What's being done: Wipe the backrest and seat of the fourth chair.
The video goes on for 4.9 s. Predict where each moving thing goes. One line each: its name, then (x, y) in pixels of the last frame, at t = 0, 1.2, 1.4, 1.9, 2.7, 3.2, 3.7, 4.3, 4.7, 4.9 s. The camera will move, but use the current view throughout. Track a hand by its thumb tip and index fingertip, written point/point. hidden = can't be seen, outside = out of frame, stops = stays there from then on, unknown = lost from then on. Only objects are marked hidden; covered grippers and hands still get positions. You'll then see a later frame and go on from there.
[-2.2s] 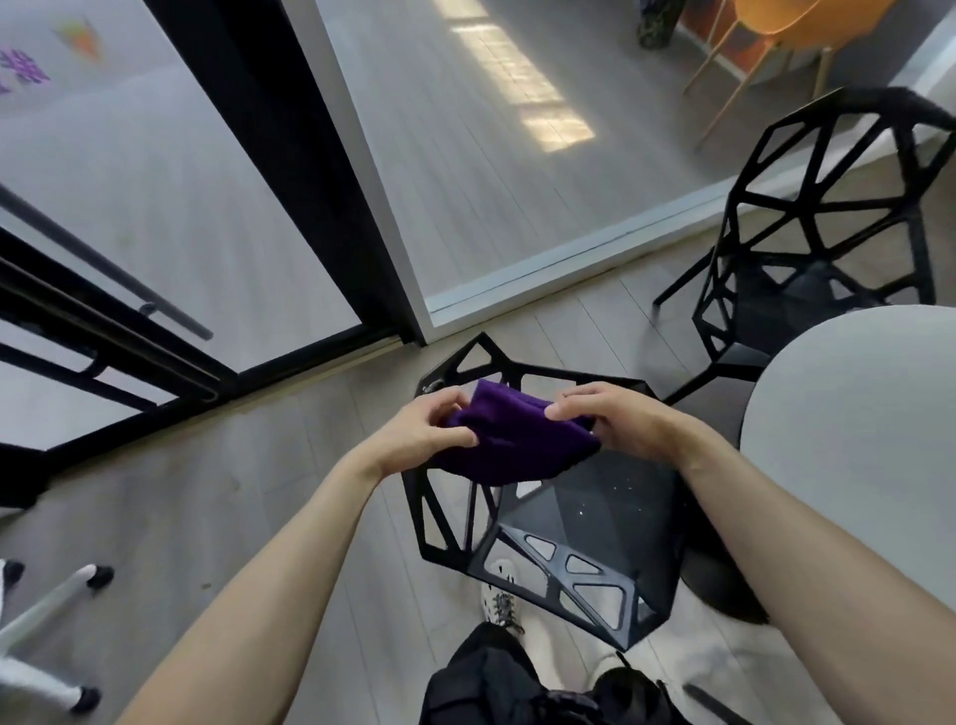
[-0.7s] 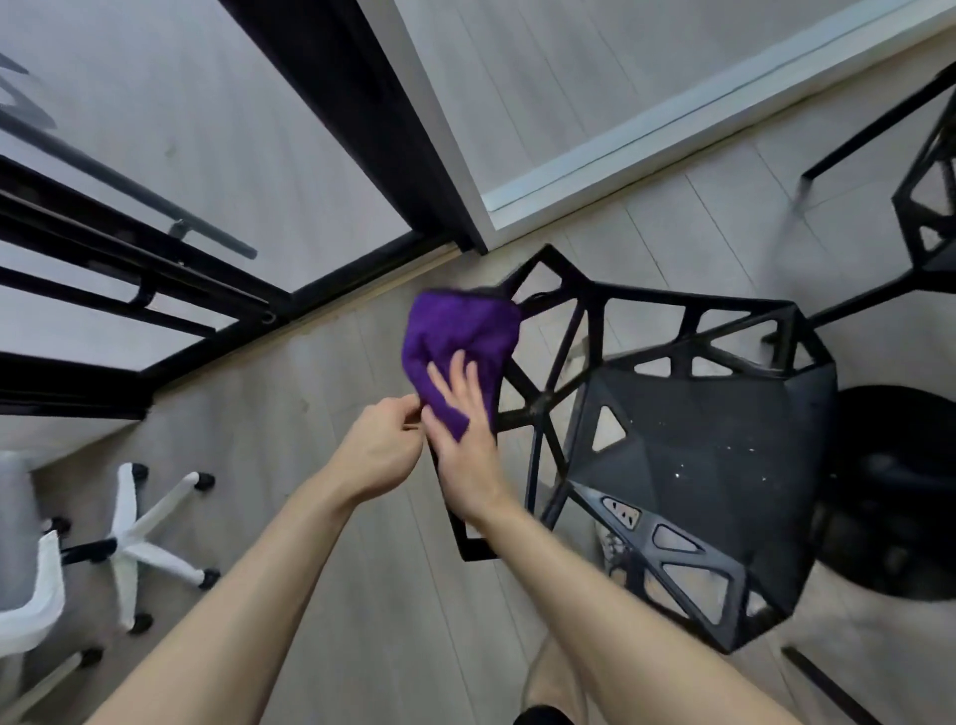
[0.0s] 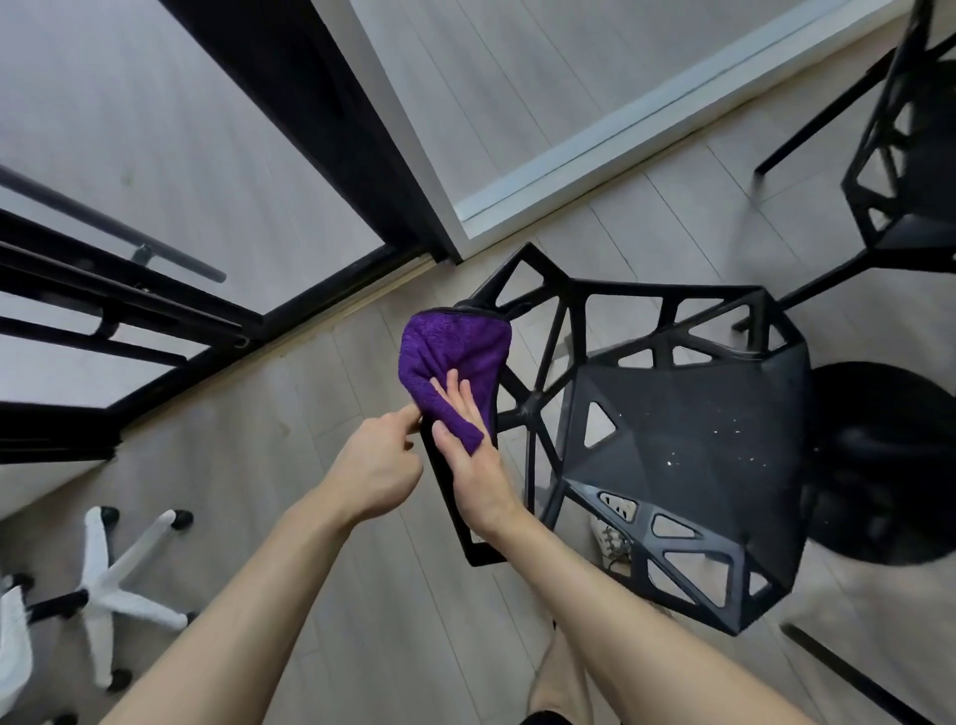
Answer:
purple cleaning cloth: (454, 366) (543, 274) (540, 269) (660, 254) (586, 317) (554, 401) (532, 409) (475, 413) (457, 412) (458, 511)
left hand: (394, 456)/(436, 403) (464, 298)/(482, 279) (461, 299)/(481, 278) (468, 307)/(478, 277) (469, 307)/(478, 286) (467, 308)/(479, 284) (465, 299)/(478, 277) (463, 295)/(485, 284) (473, 292)/(490, 285) (475, 287)/(495, 293)
right hand: (432, 426)/(429, 381) (510, 285)/(515, 280) (511, 303)/(523, 264) (631, 276)/(623, 268) (555, 314)/(557, 319) (531, 407)/(518, 422) (513, 411)/(496, 435) (449, 476)/(455, 423) (418, 470)/(433, 406) (424, 571)/(436, 503)

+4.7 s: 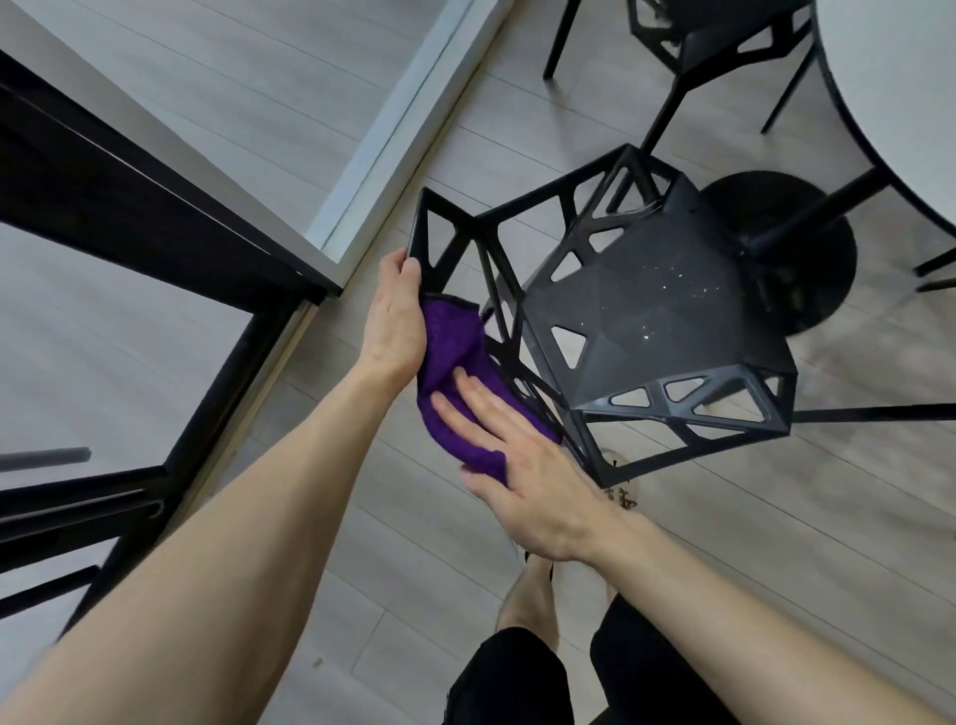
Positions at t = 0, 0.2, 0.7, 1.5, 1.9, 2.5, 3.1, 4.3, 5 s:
purple cleaning cloth: (468, 381) (532, 477) (440, 311) (518, 345) (467, 341) (499, 397) (556, 375) (444, 361) (557, 440)
left hand: (402, 259)/(410, 251) (402, 251)/(419, 257) (378, 228)/(395, 248) (407, 417)/(407, 389) (499, 541)/(498, 494) (572, 578)/(531, 501) (575, 519)/(542, 505) (480, 478)/(453, 470) (491, 471)/(453, 470)
right hand: (465, 466)/(440, 390) (538, 560)/(507, 484) (435, 376)/(409, 318) (496, 348)/(495, 359) (479, 418)/(428, 365) (517, 451)/(458, 401) (539, 356)/(530, 383) (453, 425)/(404, 404) (578, 451)/(592, 448)

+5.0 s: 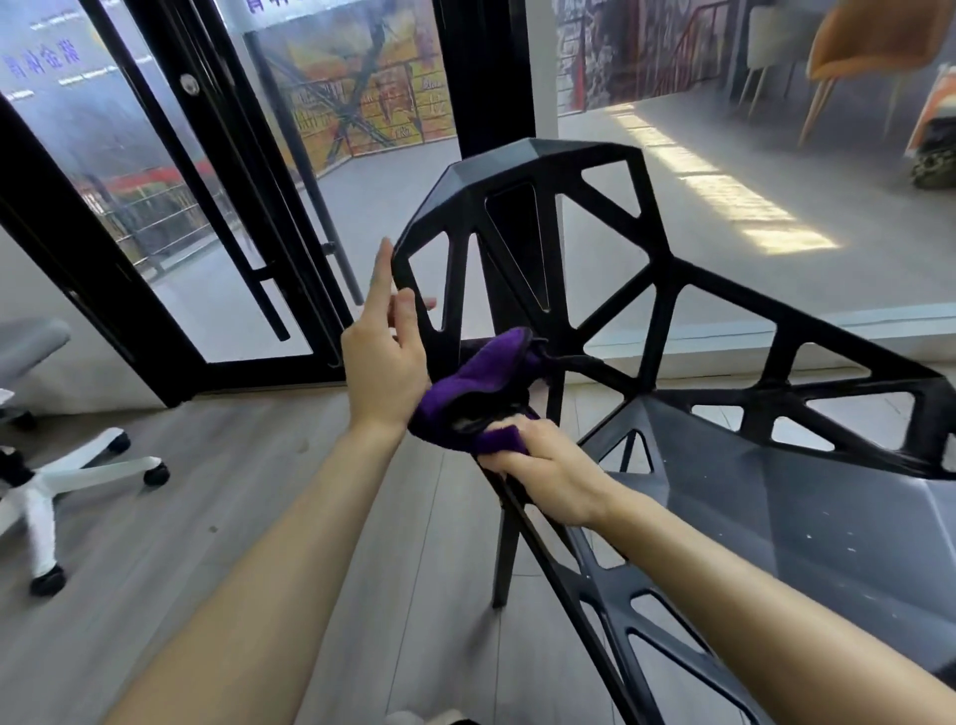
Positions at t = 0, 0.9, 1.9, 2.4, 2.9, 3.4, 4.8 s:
purple cleaning cloth: (478, 393) (537, 359) (493, 422) (514, 455) (503, 453) (520, 476) (637, 640)
left hand: (404, 288)/(391, 247) (427, 346)/(429, 390) (446, 392)/(468, 375) (447, 395)/(465, 377) (442, 400)/(463, 385) (449, 397)/(463, 399) (512, 418)/(532, 437)
right hand: (483, 450)/(495, 469) (507, 370)/(508, 336) (504, 440)/(496, 452) (515, 462)/(518, 483) (494, 469)/(475, 483) (535, 534)/(485, 489) outside/(577, 641)

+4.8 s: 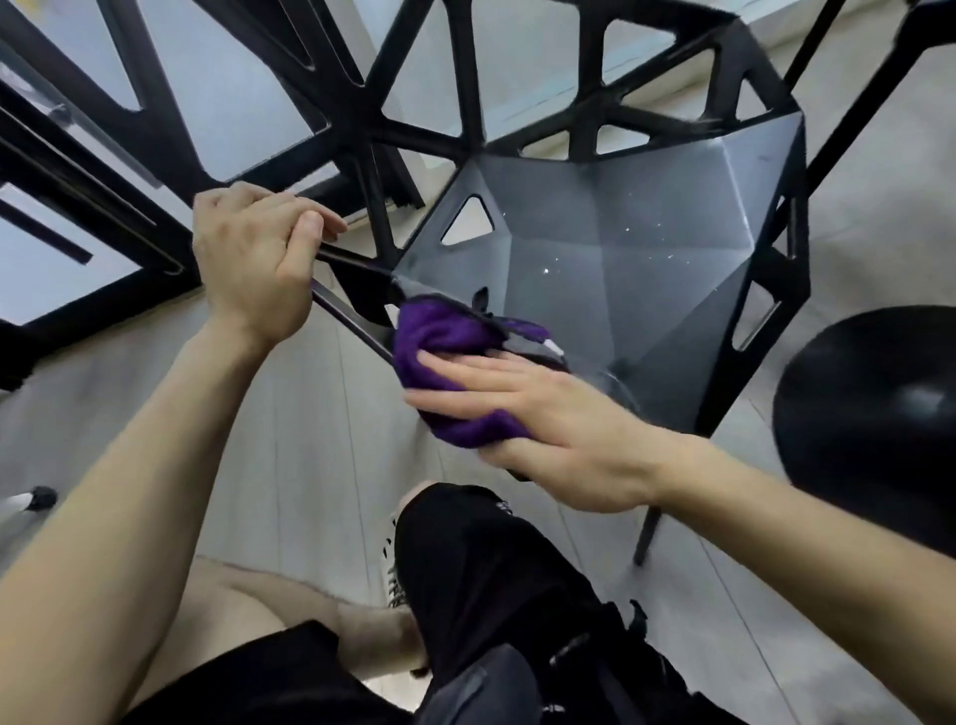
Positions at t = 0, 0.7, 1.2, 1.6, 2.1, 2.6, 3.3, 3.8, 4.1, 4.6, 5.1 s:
purple cleaning cloth: (463, 366) (502, 357) (404, 236) (421, 249) (452, 285) (447, 288) (569, 311) (674, 305) (753, 306) (762, 283) (670, 361)
left hand: (296, 211)/(338, 231) (322, 236)/(343, 235) (307, 253)/(337, 211) (312, 261)/(336, 209) (312, 259)/(332, 209) (316, 246)/(339, 226) (520, 363)/(510, 350) (582, 354)/(588, 246) (648, 321)/(691, 264) (629, 296)/(626, 249) (591, 297)/(610, 308)
right hand: (484, 437)/(409, 391) (529, 334)/(472, 307) (387, 273)/(382, 287) (403, 291)/(392, 285) (465, 314)/(438, 311) (439, 340)/(422, 314) (552, 366)/(549, 370) (686, 221)/(720, 257) (873, 151)/(840, 153) (888, 333)/(854, 281) (603, 333)/(757, 332)

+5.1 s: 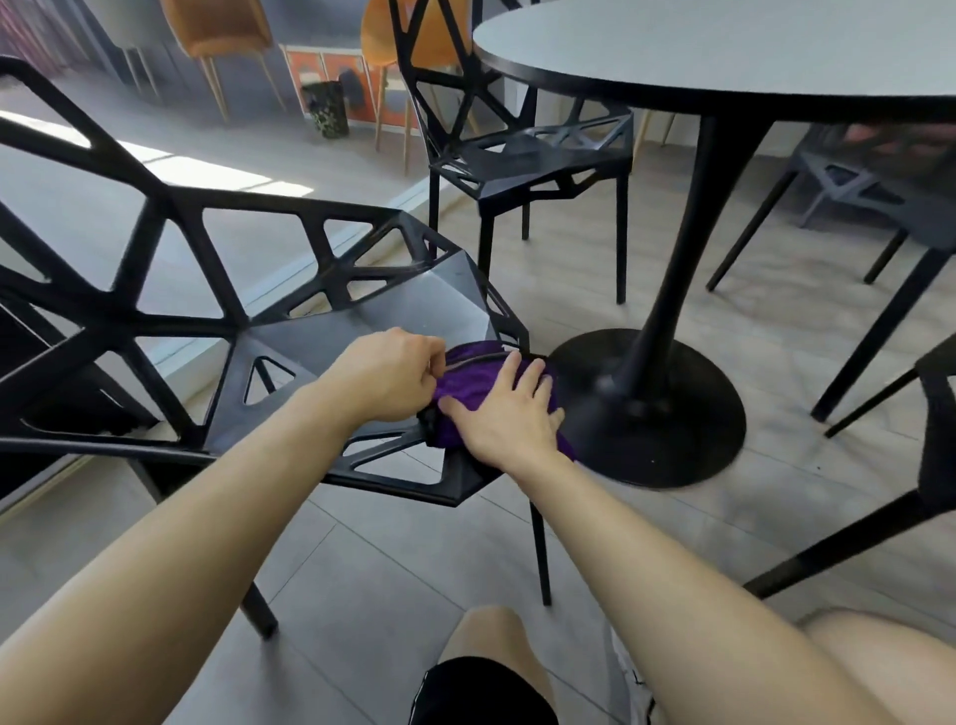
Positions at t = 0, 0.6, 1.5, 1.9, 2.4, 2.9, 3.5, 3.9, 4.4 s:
purple cleaning cloth: (490, 392) (489, 312) (469, 308) (458, 299) (482, 326) (456, 343) (399, 374) (314, 340) (344, 394)
left hand: (420, 373)/(434, 377) (414, 376)/(428, 377) (451, 385)/(481, 376) (453, 390)/(477, 377) (357, 353)/(378, 356) (279, 370)/(298, 371) (250, 452)/(224, 401) (251, 456)/(207, 427) (220, 444)/(212, 380)
right hand: (439, 396)/(521, 354) (476, 285)/(519, 322) (458, 282)/(487, 296) (447, 272)/(486, 290) (454, 352)/(453, 305) (409, 374)/(441, 306) (377, 418)/(365, 365) (278, 381)/(283, 327) (330, 426)/(303, 396)

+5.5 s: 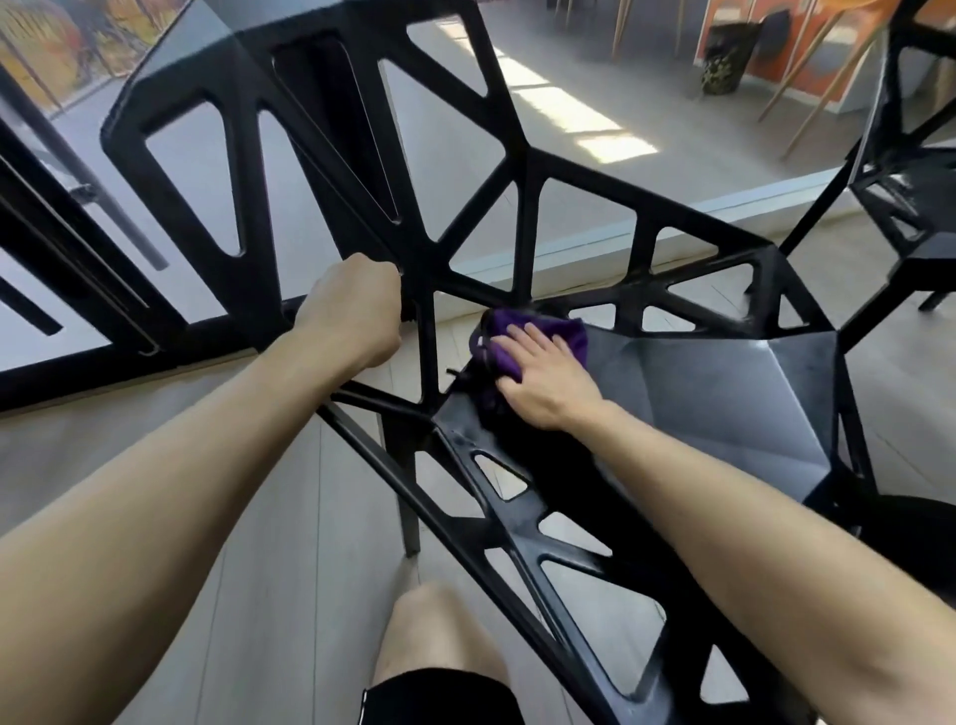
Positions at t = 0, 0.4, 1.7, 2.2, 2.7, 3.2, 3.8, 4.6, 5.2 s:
purple cleaning cloth: (530, 350) (493, 400) (533, 431) (575, 447) (599, 470) (818, 426) (815, 505) (710, 369) (792, 334)
left hand: (359, 315)/(377, 316) (366, 315)/(378, 319) (377, 324)/(381, 326) (533, 363)/(552, 367) (584, 396)/(589, 401) (627, 440)/(639, 412) (681, 409)/(692, 364) (574, 355)/(584, 291) (588, 333)/(596, 302)
right hand: (499, 381)/(492, 339) (478, 445)/(451, 405) (517, 475)/(493, 433) (535, 489)/(535, 443) (558, 501)/(552, 451) (749, 427)/(808, 378) (748, 493)/(822, 445) (661, 399)/(667, 338) (743, 354)/(789, 307)

